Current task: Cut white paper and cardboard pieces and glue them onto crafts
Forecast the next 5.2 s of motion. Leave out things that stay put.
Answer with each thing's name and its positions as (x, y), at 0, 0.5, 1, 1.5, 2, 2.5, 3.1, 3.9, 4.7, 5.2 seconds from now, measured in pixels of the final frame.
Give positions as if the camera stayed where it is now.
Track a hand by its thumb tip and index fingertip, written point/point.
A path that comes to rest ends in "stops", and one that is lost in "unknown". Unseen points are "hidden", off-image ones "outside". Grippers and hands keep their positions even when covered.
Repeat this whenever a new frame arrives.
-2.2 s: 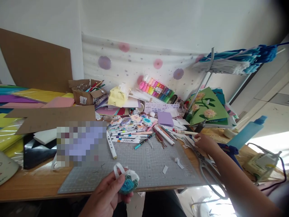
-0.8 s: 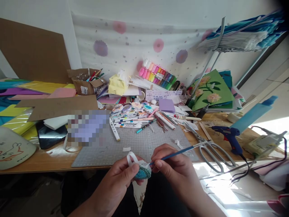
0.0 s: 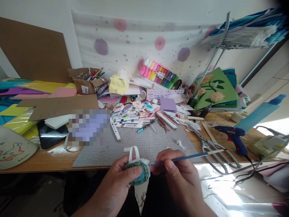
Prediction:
green and blue crocheted craft with white loop: (138, 172) (139, 172) (144, 177) (140, 169) (143, 182) (131, 164) (122, 149) (133, 159) (146, 166) (143, 155)
thin blue crafting tool: (186, 158) (164, 149) (163, 145) (160, 150) (154, 147) (194, 131) hidden hidden hidden hidden
small white paper strip: (167, 149) (167, 149) (167, 149) (167, 149) (167, 149) (167, 149) (165, 151) (152, 157) (160, 158) hidden
left hand: (141, 166)/(143, 162) (146, 169)/(145, 165) (149, 171)/(146, 170) (142, 159)/(143, 156) (135, 176)/(146, 171) unknown
right hand: (168, 162)/(164, 163) (150, 163)/(152, 167) (153, 160)/(156, 168) (150, 166)/(151, 165) (148, 169)/(150, 166) (192, 133)/(189, 128) (169, 149)/(164, 148) (151, 159)/(155, 158) (159, 161)/(162, 158) (237, 133)/(243, 136)

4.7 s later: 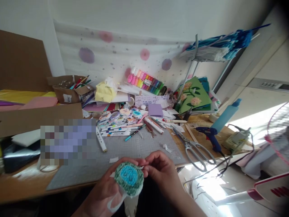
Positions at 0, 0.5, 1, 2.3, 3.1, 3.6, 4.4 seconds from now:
green and blue crocheted craft with white loop: (129, 178) (126, 167) (124, 158) (117, 161) (118, 156) (120, 156) (118, 169)
dark blue hot glue gun: (210, 134) (210, 134) hidden (160, 191) (208, 133) (208, 135) (208, 135)
small white paper strip: (142, 168) hidden hidden hidden hidden hidden (132, 172)
right hand: (143, 170)/(147, 167) (212, 134)/(216, 136) unknown

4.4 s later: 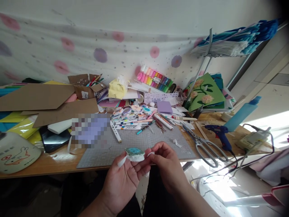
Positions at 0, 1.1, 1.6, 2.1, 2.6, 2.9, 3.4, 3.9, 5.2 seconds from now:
green and blue crocheted craft with white loop: (135, 154) (139, 155) (138, 154) (129, 144) (132, 145) (133, 148) (132, 150) (132, 151) (139, 158)
thin blue crafting tool: hidden hidden hidden hidden hidden hidden hidden (187, 129) (183, 155)
small white paper strip: (150, 154) (146, 159) (146, 157) (136, 143) (142, 143) (144, 145) (140, 146) (140, 146) (150, 155)
left hand: (130, 152)/(140, 150) (134, 152)/(138, 152) (133, 151)/(137, 153) (128, 147)/(129, 142) (130, 148)/(128, 149) (131, 154)/(131, 141) (131, 152)/(132, 142) (134, 157)/(133, 142) (144, 164)/(142, 150)
right hand: (149, 157)/(154, 153) (150, 159)/(149, 155) (158, 155)/(157, 145) (200, 138)/(197, 138) (191, 138)/(188, 136) (191, 136)/(189, 136) (186, 136)/(185, 134) (188, 131)/(188, 132) (167, 158)/(164, 157)

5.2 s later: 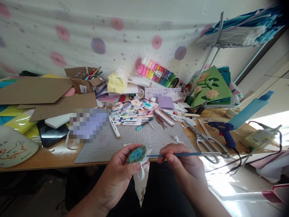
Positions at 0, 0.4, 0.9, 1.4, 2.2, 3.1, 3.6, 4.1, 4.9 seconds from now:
green and blue crocheted craft with white loop: (137, 156) (136, 156) (134, 153) (129, 147) (129, 150) (126, 157) (126, 153) (140, 157) (146, 148)
thin blue crafting tool: (185, 154) (179, 152) (178, 156) (170, 187) (159, 185) (174, 190) (180, 162) (168, 151) (165, 140)
small white paper strip: (149, 152) (147, 153) (143, 147) (140, 142) (142, 145) (141, 151) (141, 147) (153, 150) (153, 139)
left hand: (142, 162)/(141, 146) (141, 163)/(140, 146) (140, 158)/(137, 143) (136, 150)/(130, 139) (137, 154)/(128, 141) (135, 162)/(126, 144) (133, 158)/(126, 140) (145, 168)/(139, 146) (72, 147)/(77, 139)
right hand: (167, 156)/(164, 155) (164, 154)/(161, 155) (161, 156)/(158, 157) (158, 175)/(148, 169) (152, 182)/(144, 174) (157, 181)/(147, 177) (169, 156)/(164, 152) (148, 158)/(155, 148) (152, 143)/(156, 140)

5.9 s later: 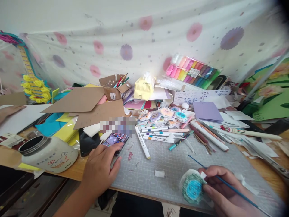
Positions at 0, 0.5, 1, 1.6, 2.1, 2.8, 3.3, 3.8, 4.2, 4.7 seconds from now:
green and blue crocheted craft with white loop: (193, 187) outside outside outside (195, 216) (190, 197) (180, 186) (188, 196) (193, 186) (193, 186)
thin blue crafting tool: (226, 183) outside hidden hidden outside outside (228, 205) (257, 205) outside outside
small white paper strip: (203, 175) (206, 203) outside outside (175, 198) (169, 189) (164, 184) (171, 182) (176, 181) (182, 180)
left hand: (119, 157)/(121, 149) outside outside outside outside/(185, 216) outside/(183, 192) (182, 198)/(163, 164) (181, 206)/(188, 185) (197, 201)/(199, 180) (195, 215)/outside
right hand: (205, 185)/(208, 177) outside/(215, 203) outside outside outside/(221, 209) outside/(215, 189) (196, 199)/(201, 178) (254, 200)/(225, 174) outside outside

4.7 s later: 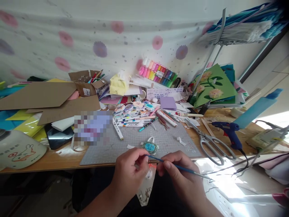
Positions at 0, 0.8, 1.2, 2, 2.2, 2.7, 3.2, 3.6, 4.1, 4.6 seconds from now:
thin blue crafting tool: (180, 168) (184, 170) (182, 172) (180, 160) (182, 167) (182, 167) (178, 166) (178, 171) (176, 170) (171, 169)
left hand: (144, 157)/(149, 157) (151, 159)/(153, 160) (147, 161)/(153, 163) (148, 162)/(155, 169) (149, 163)/(152, 172) (148, 172)/(154, 176) (146, 173)/(151, 175) (147, 174)/(149, 175) (146, 174)/(149, 178) (150, 184)/(153, 191)
right hand: (164, 163)/(165, 167) (170, 164)/(170, 172) (169, 164)/(170, 173) (168, 154)/(170, 164) (167, 161)/(168, 170) (167, 165)/(169, 171) (164, 166)/(166, 170) (161, 172)/(164, 175) (164, 174)/(166, 174) (162, 174)/(165, 174)

